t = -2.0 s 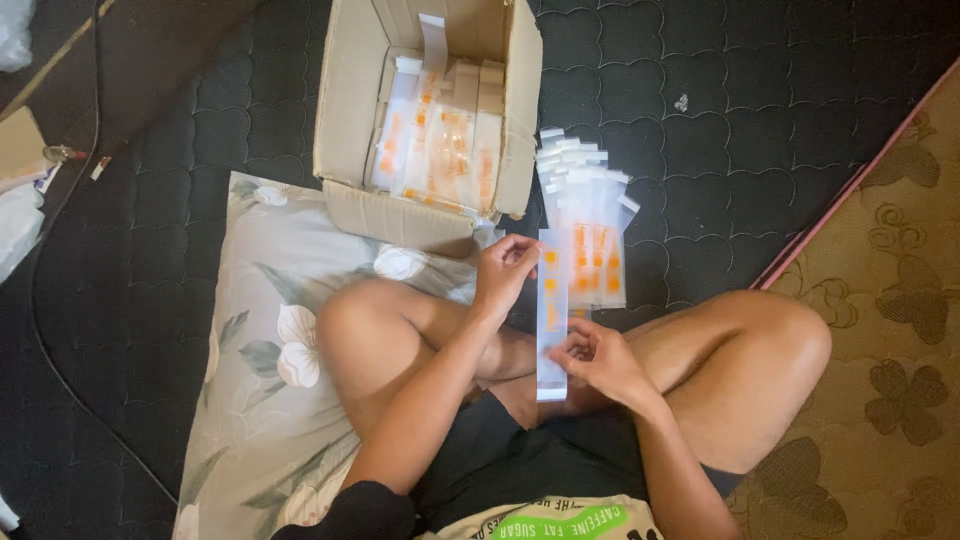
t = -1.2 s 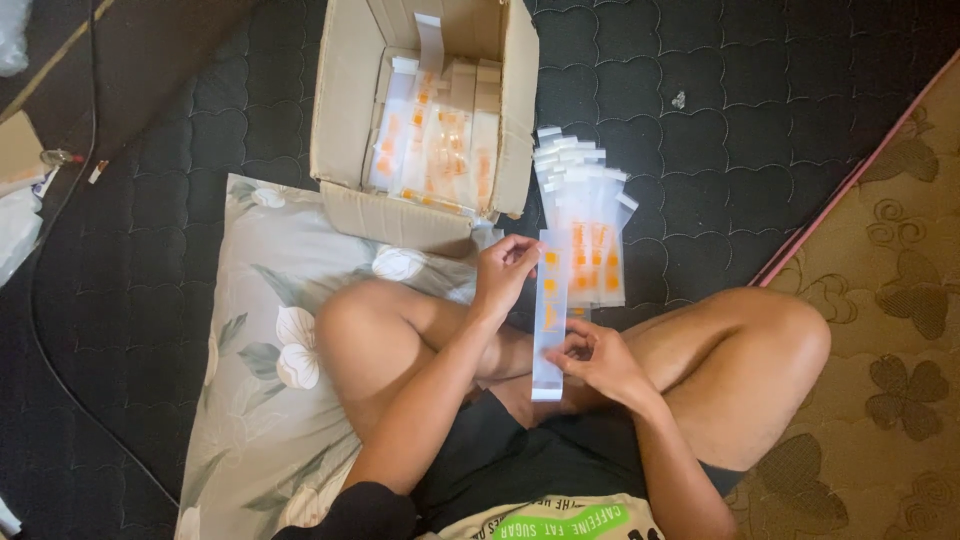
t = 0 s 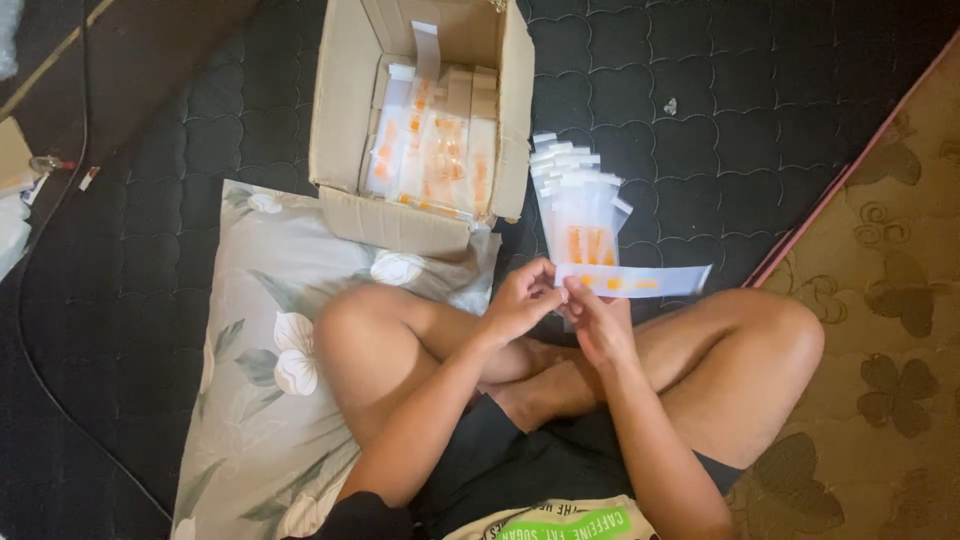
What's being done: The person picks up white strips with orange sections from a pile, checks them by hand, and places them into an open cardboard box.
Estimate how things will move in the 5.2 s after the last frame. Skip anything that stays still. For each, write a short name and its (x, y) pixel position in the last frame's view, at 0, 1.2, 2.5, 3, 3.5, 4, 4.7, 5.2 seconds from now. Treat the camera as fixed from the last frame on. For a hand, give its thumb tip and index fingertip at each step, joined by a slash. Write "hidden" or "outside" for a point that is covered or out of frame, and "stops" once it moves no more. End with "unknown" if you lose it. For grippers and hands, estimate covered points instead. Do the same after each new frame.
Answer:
translucent white strip with orange print: (631, 280) (579, 259) (597, 271) (567, 301) (546, 300) stops
left hand: (573, 295)/(568, 285) (493, 259)/(493, 249) (518, 294)/(514, 290) (559, 277)/(561, 268) (530, 250)/(531, 245) stops
right hand: (567, 277)/(576, 279) (628, 265)/(631, 266) (636, 264)/(642, 263) (573, 280)/(584, 261) (553, 333)/(560, 308) (546, 374)/(557, 327) stops

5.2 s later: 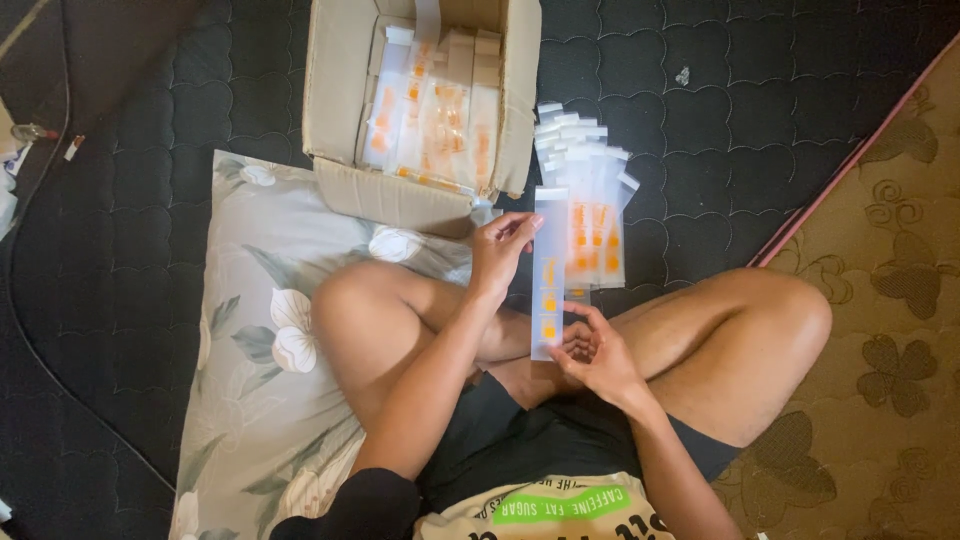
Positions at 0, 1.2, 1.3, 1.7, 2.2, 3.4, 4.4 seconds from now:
translucent white strip with orange print: (549, 273) (560, 279) (556, 280) (545, 283) (547, 294) (544, 294) (611, 255)
left hand: (541, 219)/(540, 217) (556, 231)/(555, 237) (555, 234)/(553, 235) (538, 225)/(538, 227) (537, 224)/(535, 225) (537, 223)/(535, 226) (545, 246)/(541, 241)
right hand: (552, 356)/(564, 304) (588, 246)/(571, 241) (582, 250)/(568, 245) (562, 282)/(549, 279) (565, 344)/(552, 342) (559, 358)/(545, 352) (584, 258)/(594, 266)

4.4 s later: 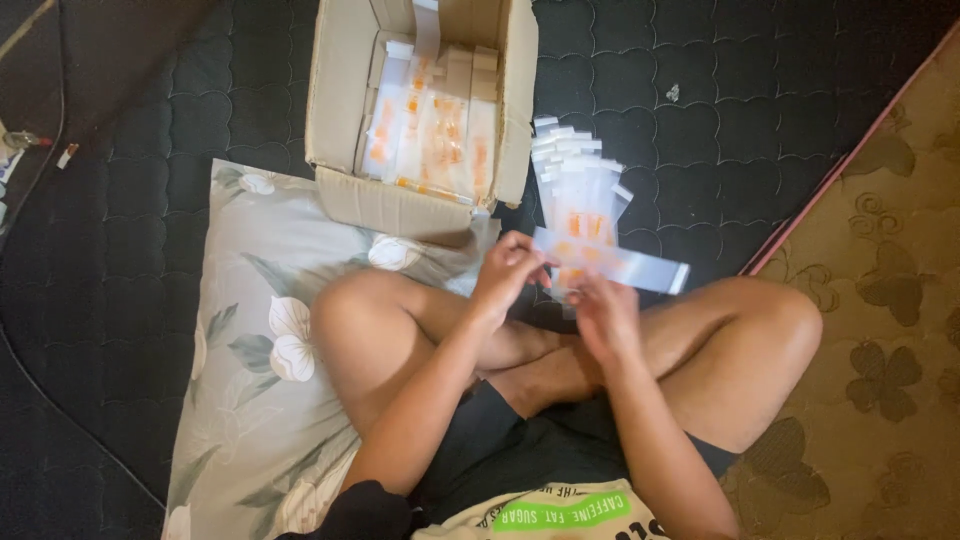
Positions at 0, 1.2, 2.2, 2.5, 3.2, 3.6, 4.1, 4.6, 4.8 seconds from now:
translucent white strip with orange print: (610, 262) (589, 239) (591, 239) (589, 239) (599, 245) (580, 289) (552, 288) (546, 285) (544, 284)
left hand: (545, 254)/(541, 248) (500, 229)/(505, 228) (500, 226)/(505, 220) (501, 227)/(503, 224) (514, 248)/(513, 247) (557, 263)/(560, 247) (538, 242)/(536, 241) (534, 235)/(532, 233) (534, 233)/(531, 231)
right hand: (584, 265)/(594, 273) (640, 243)/(644, 246) (638, 244)/(645, 242) (638, 244)/(645, 242) (649, 244)/(655, 242) (592, 252)/(597, 241) (549, 289)/(553, 277) (546, 352)/(547, 333) (543, 362)/(540, 341)

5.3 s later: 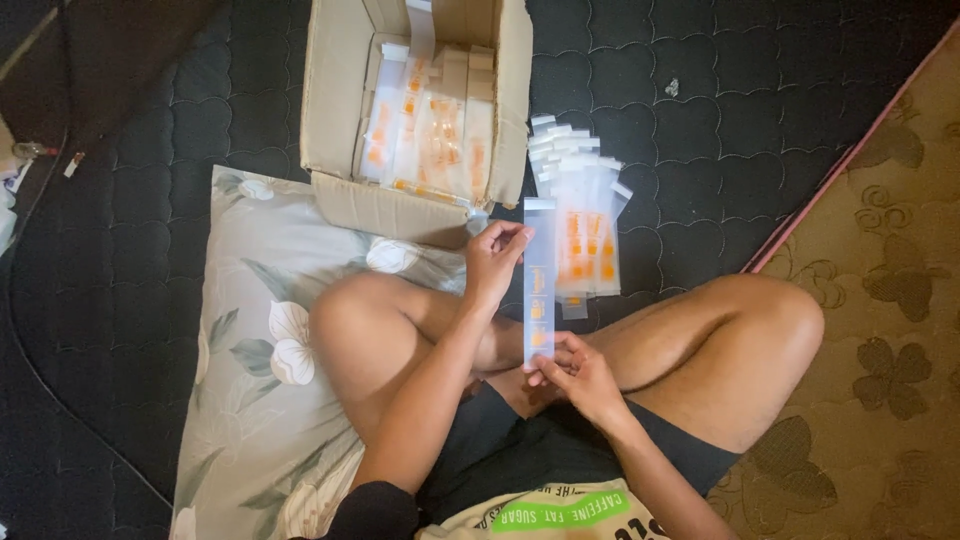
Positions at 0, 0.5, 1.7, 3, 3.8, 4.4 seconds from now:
translucent white strip with orange print: (538, 283) (539, 284) (587, 253) (558, 243) (557, 241) (588, 236)
left hand: (530, 231)/(528, 228) (531, 233)/(528, 229) (531, 246)/(527, 242) (506, 244)/(503, 249) (504, 240)/(502, 245) (533, 263)/(531, 263)
right hand: (538, 362)/(535, 340) (535, 363)/(533, 340) (607, 279)/(607, 281) (633, 255)/(637, 254) (633, 252)/(635, 252) (655, 251)/(660, 251)

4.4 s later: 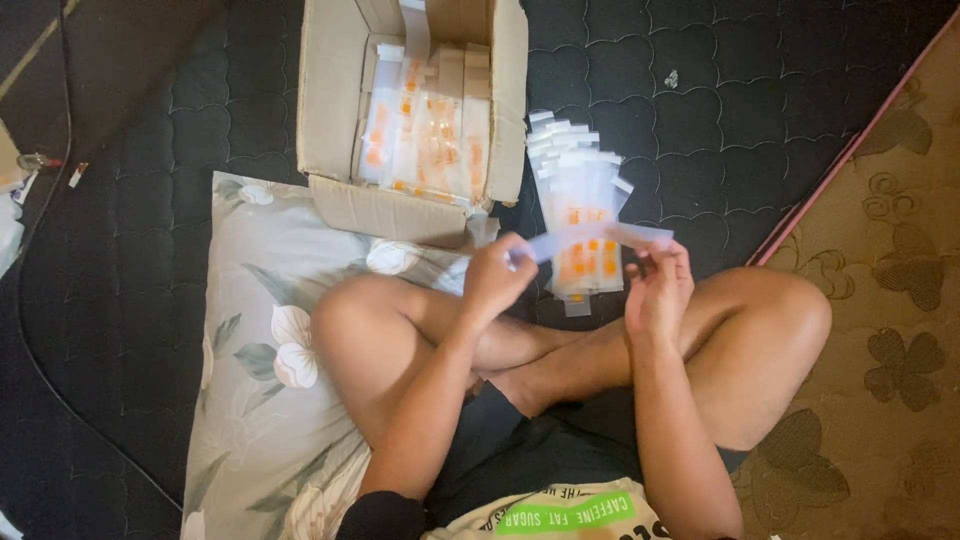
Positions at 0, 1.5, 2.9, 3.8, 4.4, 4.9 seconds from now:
translucent white strip with orange print: (588, 233) (550, 295) (549, 296) (578, 300) (558, 275) (548, 293)
left hand: (533, 262)/(531, 261) (532, 234)/(530, 233) (535, 232)/(534, 232) (551, 273)/(548, 274) (549, 251)/(544, 254) (540, 243)/(537, 246)
right hand: (657, 247)/(662, 247) (560, 347)/(563, 322) (556, 354)/(558, 332) (586, 300)/(585, 298) (567, 274)/(556, 268) (554, 352)/(546, 351)

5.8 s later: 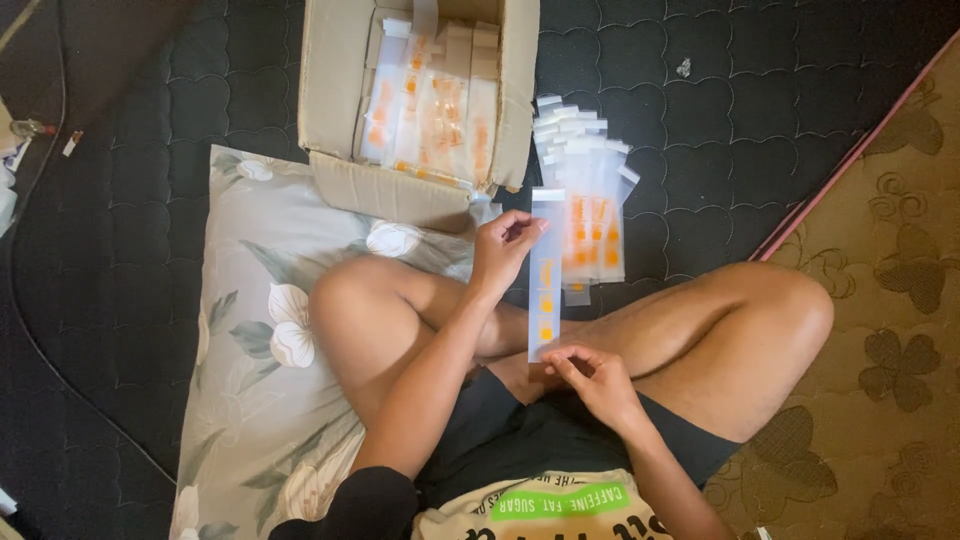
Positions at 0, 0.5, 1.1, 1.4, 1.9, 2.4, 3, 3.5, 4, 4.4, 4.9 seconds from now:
translucent white strip with orange print: (546, 276) (543, 275) (556, 215) (579, 215) (582, 219) (585, 205) stops
left hand: (544, 224)/(542, 225) (545, 224)/(540, 227) (555, 177)/(549, 183) (589, 165)/(586, 163) (588, 178)/(560, 148) (550, 143)/(555, 144) (415, 165)/(407, 156) (417, 183)/(409, 164) (420, 186)/(413, 170) (416, 182)/(408, 165) (403, 140)/(401, 127)
right hand: (552, 357)/(544, 357) (557, 358)/(550, 357) (585, 277)/(590, 281) (589, 262)/(588, 273) (573, 260)/(597, 264) (543, 240)/(551, 231) (445, 147)/(444, 153) (436, 151)/(435, 153) (434, 158)/(445, 153) (439, 149)/(443, 149) (429, 154)/(430, 138)

